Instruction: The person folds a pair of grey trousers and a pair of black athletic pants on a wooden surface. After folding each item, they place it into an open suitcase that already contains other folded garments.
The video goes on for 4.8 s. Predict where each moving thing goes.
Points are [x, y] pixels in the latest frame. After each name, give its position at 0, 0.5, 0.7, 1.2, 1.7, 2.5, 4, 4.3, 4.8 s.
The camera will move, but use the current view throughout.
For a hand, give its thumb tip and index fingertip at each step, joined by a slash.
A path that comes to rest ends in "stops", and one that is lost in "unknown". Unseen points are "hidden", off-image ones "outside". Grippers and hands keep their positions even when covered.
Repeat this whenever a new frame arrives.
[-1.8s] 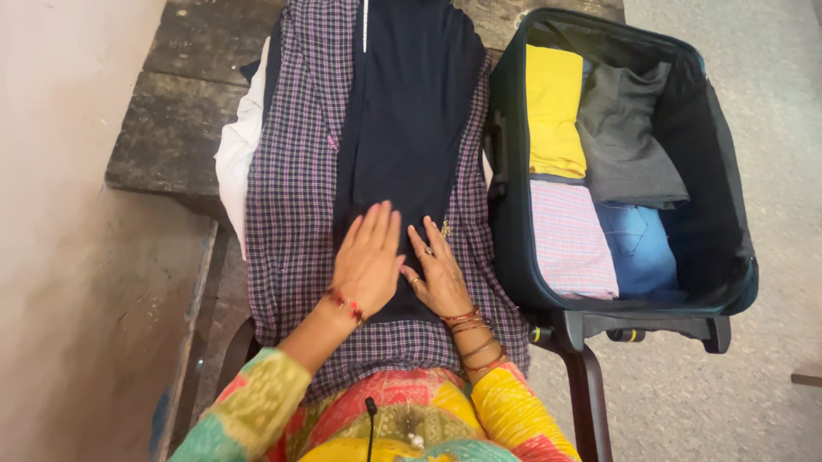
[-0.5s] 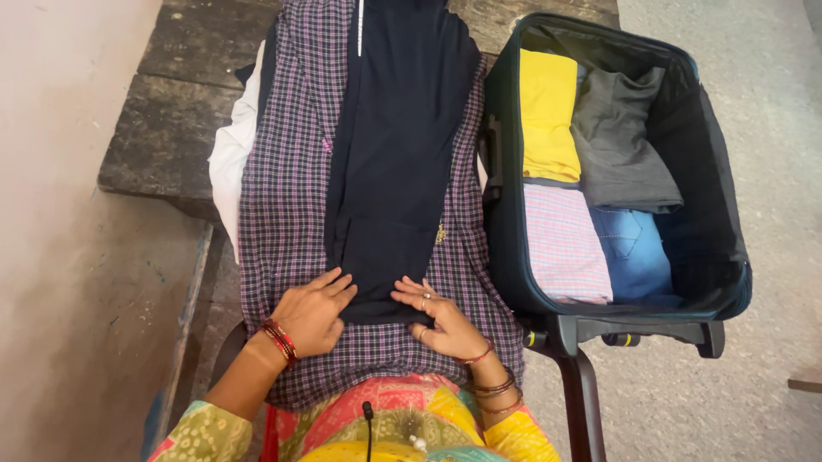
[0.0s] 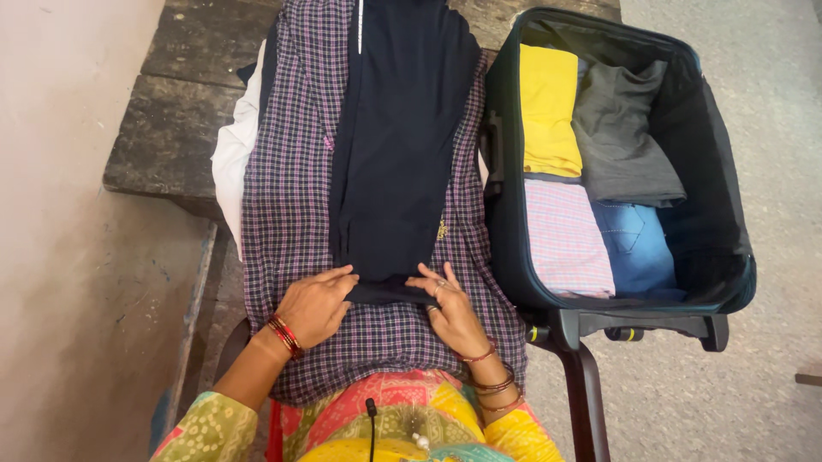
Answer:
black athletic pants: [398, 141] [402, 168] [410, 181] [408, 143] [408, 149] [409, 150] [401, 162] [407, 154] [399, 148]
left hand: [346, 303]/[352, 280] [366, 343]/[367, 332] [376, 353]/[376, 337] [374, 248]/[353, 229] [361, 250]/[356, 212] [374, 286]/[372, 241] [351, 268]/[353, 258] [362, 237]/[359, 227] [351, 220]/[348, 223]
right hand: [434, 306]/[410, 283] [457, 337]/[435, 318] [451, 351]/[437, 342] [431, 250]/[438, 229] [443, 258]/[450, 226] [416, 284]/[408, 253] [416, 308]/[421, 270] [433, 267]/[437, 246] [430, 242]/[426, 232]

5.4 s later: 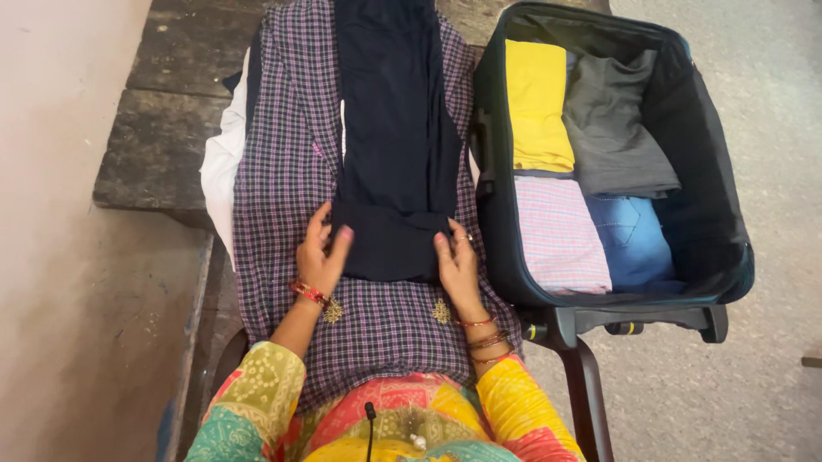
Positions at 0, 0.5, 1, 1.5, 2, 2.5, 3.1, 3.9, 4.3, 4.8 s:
black athletic pants: [392, 151] [392, 154] [394, 152] [396, 149] [386, 176] [392, 160] [385, 155] stops
left hand: [345, 229]/[332, 205] [380, 255]/[367, 215] [356, 280]/[363, 225] [350, 264]/[361, 242] [353, 311]/[356, 295] [363, 249]/[346, 221] [355, 227]/[332, 218] [349, 228]/[345, 239] [350, 244]/[344, 255] [373, 253]/[365, 227]
right hand: [440, 236]/[445, 220] [400, 264]/[407, 228] [416, 284]/[404, 232] [435, 275]/[422, 247] [439, 307]/[425, 288] [434, 250]/[447, 220] [437, 229]/[454, 204] [445, 232]/[461, 204] [447, 245]/[444, 229] [413, 260]/[420, 227]

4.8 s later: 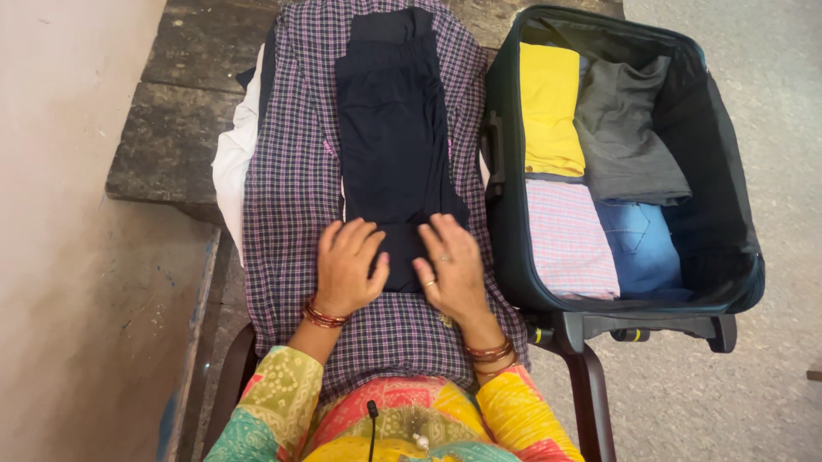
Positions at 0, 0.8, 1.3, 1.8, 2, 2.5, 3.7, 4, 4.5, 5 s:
black athletic pants: [396, 160] [394, 166] [394, 202] [393, 200] [391, 200] [393, 198] [392, 204] [391, 211] [392, 239] [388, 214]
left hand: [381, 253]/[374, 226] [355, 284]/[355, 278] [356, 241]/[348, 228] [376, 214]/[356, 183] [402, 226]/[394, 186] [407, 189]/[397, 150] [349, 282]/[365, 234] [352, 289]/[362, 261] [341, 244]/[339, 231] [386, 232]/[346, 178]
right hand: [421, 260]/[429, 228] [441, 290]/[430, 268] [441, 249]/[452, 222] [407, 264]/[419, 224] [401, 270]/[410, 226] [403, 265]/[412, 224] [428, 302]/[417, 243] [444, 299]/[427, 270] [444, 242]/[442, 221] [395, 234]/[416, 188]

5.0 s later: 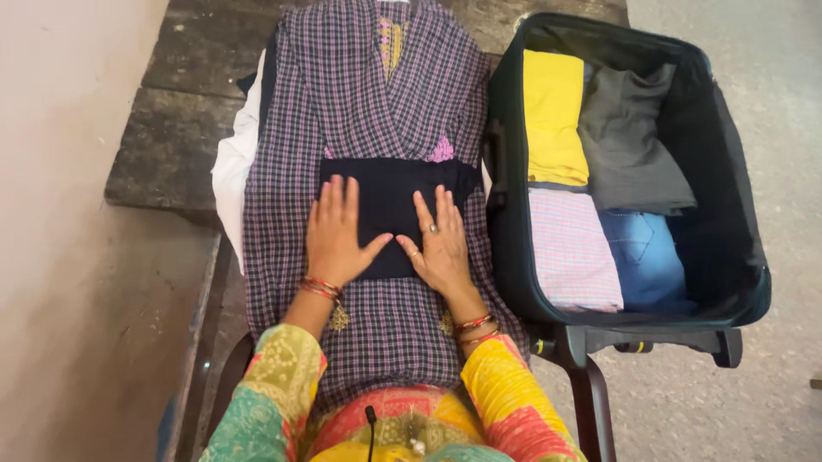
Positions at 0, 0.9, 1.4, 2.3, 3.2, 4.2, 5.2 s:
black athletic pants: [392, 216] [396, 213] [390, 214] [394, 217] [390, 219] [410, 251] [662, 241]
left hand: [389, 233]/[350, 179] [336, 259]/[323, 260] [337, 235]/[300, 221] [378, 222]/[345, 179] [353, 216]/[343, 214] [378, 262]/[390, 247] [596, 259]/[573, 216]
right hand: [398, 235]/[420, 190] [400, 236]/[439, 189] [397, 239]/[436, 190] [394, 246]/[431, 193] [406, 240]/[451, 200] [463, 256]/[450, 235] [703, 239]/[704, 223]

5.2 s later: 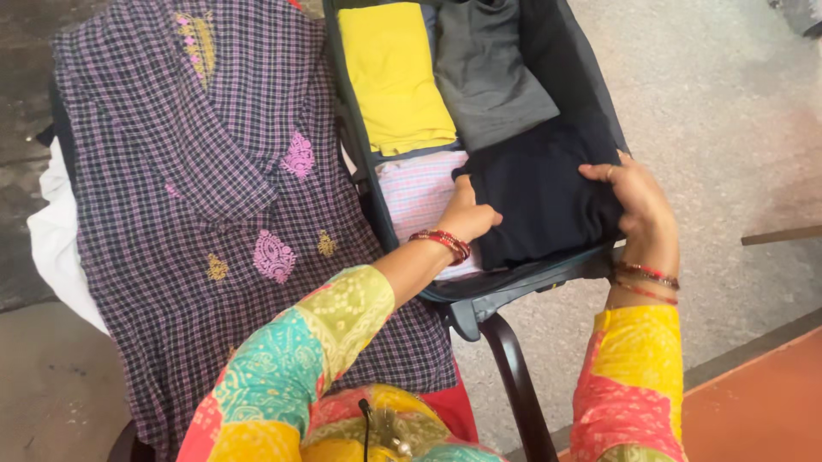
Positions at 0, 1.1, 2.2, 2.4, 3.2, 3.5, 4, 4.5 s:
black athletic pants: [539, 193] [528, 197] [524, 211] stops
left hand: [498, 217]/[467, 176] [517, 270]/[505, 204] [462, 256]/[443, 256] [463, 257]/[443, 257] [460, 257]/[437, 260] [459, 261]/[436, 269] [391, 303]/[368, 238] [366, 354]/[338, 289]
right hand: [586, 170]/[587, 150] [523, 206]/[565, 134] [462, 49]/[485, 39] [459, 34]/[466, 33] [469, 47]/[484, 35] [464, 97]/[485, 74] [447, 158]/[455, 134] [314, 283]/[302, 227]

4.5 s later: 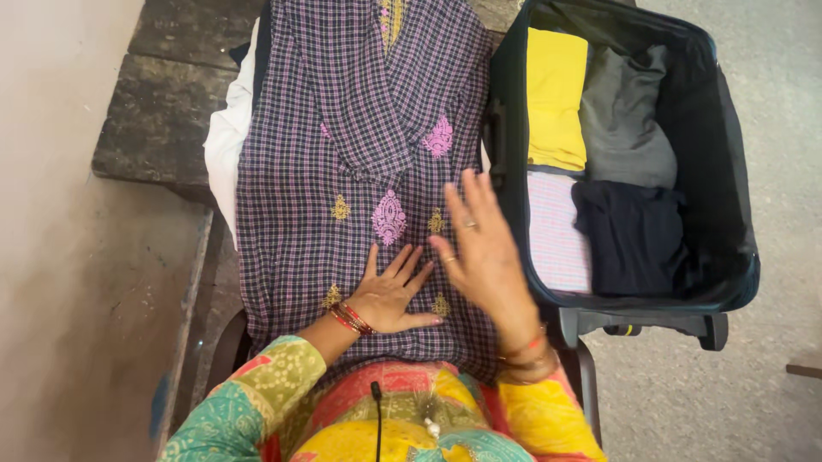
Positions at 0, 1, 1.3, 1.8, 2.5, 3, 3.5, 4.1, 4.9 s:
purple checked tunic: [366, 193] [366, 184] [365, 184] [367, 187] [367, 185] [366, 189] [366, 189] [375, 189] [401, 190]
left hand: [438, 323]/[424, 261] [369, 172]/[367, 156] [354, 159]/[350, 153] [352, 181]/[352, 159] [354, 179]/[344, 161] [394, 265]/[356, 208] [303, 236]/[247, 208] [314, 240]/[292, 215] [383, 236]/[371, 216]
right hand: [438, 238]/[454, 186] [414, 262]/[429, 221] [414, 263]/[429, 221] [415, 263]/[429, 221] [415, 263]/[429, 222] [415, 264]/[430, 223] [438, 252]/[471, 217] [434, 257]/[455, 221] [371, 307]/[372, 273]

